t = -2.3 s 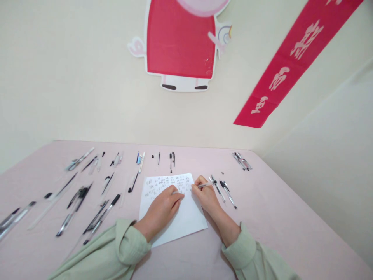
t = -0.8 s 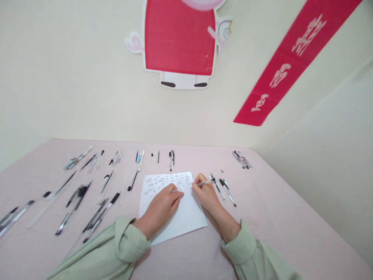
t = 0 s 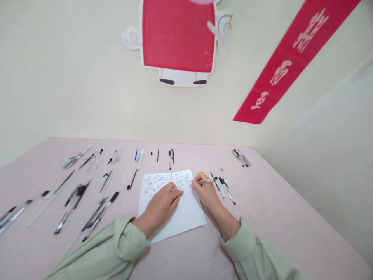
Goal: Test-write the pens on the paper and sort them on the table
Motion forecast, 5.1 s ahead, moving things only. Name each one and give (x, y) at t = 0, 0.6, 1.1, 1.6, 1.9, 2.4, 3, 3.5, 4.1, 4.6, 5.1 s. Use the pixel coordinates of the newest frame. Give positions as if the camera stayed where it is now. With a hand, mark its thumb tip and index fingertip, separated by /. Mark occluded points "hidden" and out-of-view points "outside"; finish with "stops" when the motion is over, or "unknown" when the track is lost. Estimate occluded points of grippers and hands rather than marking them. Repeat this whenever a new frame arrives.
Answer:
left hand: (177, 197)/(184, 197) (178, 197)/(184, 198) (178, 197)/(184, 198) (177, 197)/(184, 197) (174, 196)/(184, 191) (175, 190)/(181, 185) (176, 190)/(182, 186) (176, 191)/(182, 186) (176, 192)/(182, 186) (176, 192)/(182, 186) (176, 189)/(181, 183)

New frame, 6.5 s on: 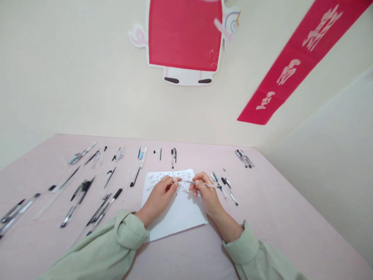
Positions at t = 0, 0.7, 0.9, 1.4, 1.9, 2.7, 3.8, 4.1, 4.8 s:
clear gel pen with dark end plug: (201, 184) (195, 195) (193, 196) (191, 197) (189, 198) (179, 182) (242, 156) stops
translucent pen cap: (175, 184) (176, 184) (178, 183) (175, 181) (176, 182) (166, 174) hidden hidden hidden
left hand: (178, 183)/(178, 192) (176, 177)/(182, 182) (178, 179)/(182, 184) (178, 179)/(180, 176) (178, 181)/(182, 178) (171, 174)/(168, 168) (174, 173)/(176, 173) stops
right hand: (196, 180)/(194, 181) (186, 193)/(180, 190) (186, 194)/(177, 189) (185, 195)/(174, 189) (184, 196)/(174, 198) (187, 191)/(185, 190) (244, 164)/(243, 164) (243, 162)/(245, 161) (242, 163)/(242, 160)

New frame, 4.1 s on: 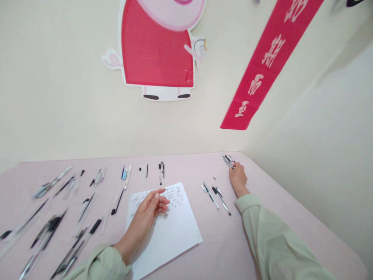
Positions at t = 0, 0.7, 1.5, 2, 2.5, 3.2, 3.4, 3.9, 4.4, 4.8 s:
right hand: (232, 168)/(233, 167) (231, 169)/(231, 166) (231, 169)/(230, 166) (230, 169)/(231, 167) (233, 169)/(234, 168) (222, 194)/(223, 194) (219, 197)/(222, 195) (223, 200)/(223, 201) stops

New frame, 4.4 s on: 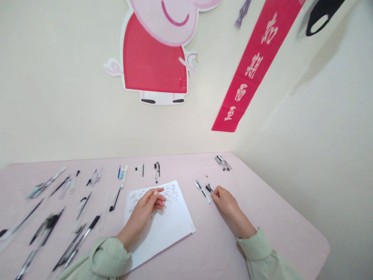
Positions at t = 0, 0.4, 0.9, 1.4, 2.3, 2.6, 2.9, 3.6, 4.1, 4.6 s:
clear pen barrel with black grip: (213, 194) (214, 192) (167, 204) (166, 203) (159, 203) (161, 205) (161, 206) (162, 214) stops
thin black ink refill: hidden hidden (162, 197) (166, 214) (186, 187) (188, 186) (188, 186) (179, 192) (174, 196) (174, 198)
left hand: (159, 191)/(163, 192) (160, 191)/(164, 192) (167, 198)/(163, 209) (167, 198)/(171, 200) (165, 201)/(162, 199) (165, 207)/(165, 199) (166, 207)/(165, 200) (171, 208)/(171, 204) (173, 206)/(171, 205) (173, 208)/(172, 207)
right hand: (214, 195)/(215, 197) (215, 194)/(217, 196) (166, 207)/(169, 211) (167, 202)/(165, 208) (183, 187)/(181, 191) (188, 184)/(185, 187) (188, 184)/(184, 188) (175, 194)/(172, 199) (180, 190)/(177, 191) (174, 195)/(176, 198)

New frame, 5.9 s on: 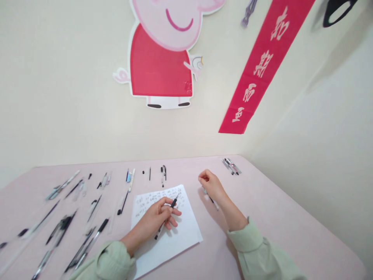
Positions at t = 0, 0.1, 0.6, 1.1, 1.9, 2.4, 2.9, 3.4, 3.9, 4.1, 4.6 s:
small silver pen tip cone: hidden hidden (180, 193) (177, 198) (178, 200) (181, 201) (181, 202) (180, 202) (178, 197) (177, 197) (170, 192)
right hand: (199, 180)/(198, 180) (187, 186)/(185, 182) (181, 190)/(180, 190) (179, 197)/(177, 196) (177, 195)/(183, 205) (179, 194)/(185, 204) (178, 198)/(184, 205) (178, 198)/(185, 206) (186, 186)/(180, 200) (183, 188)/(179, 201) (211, 186)/(211, 186)

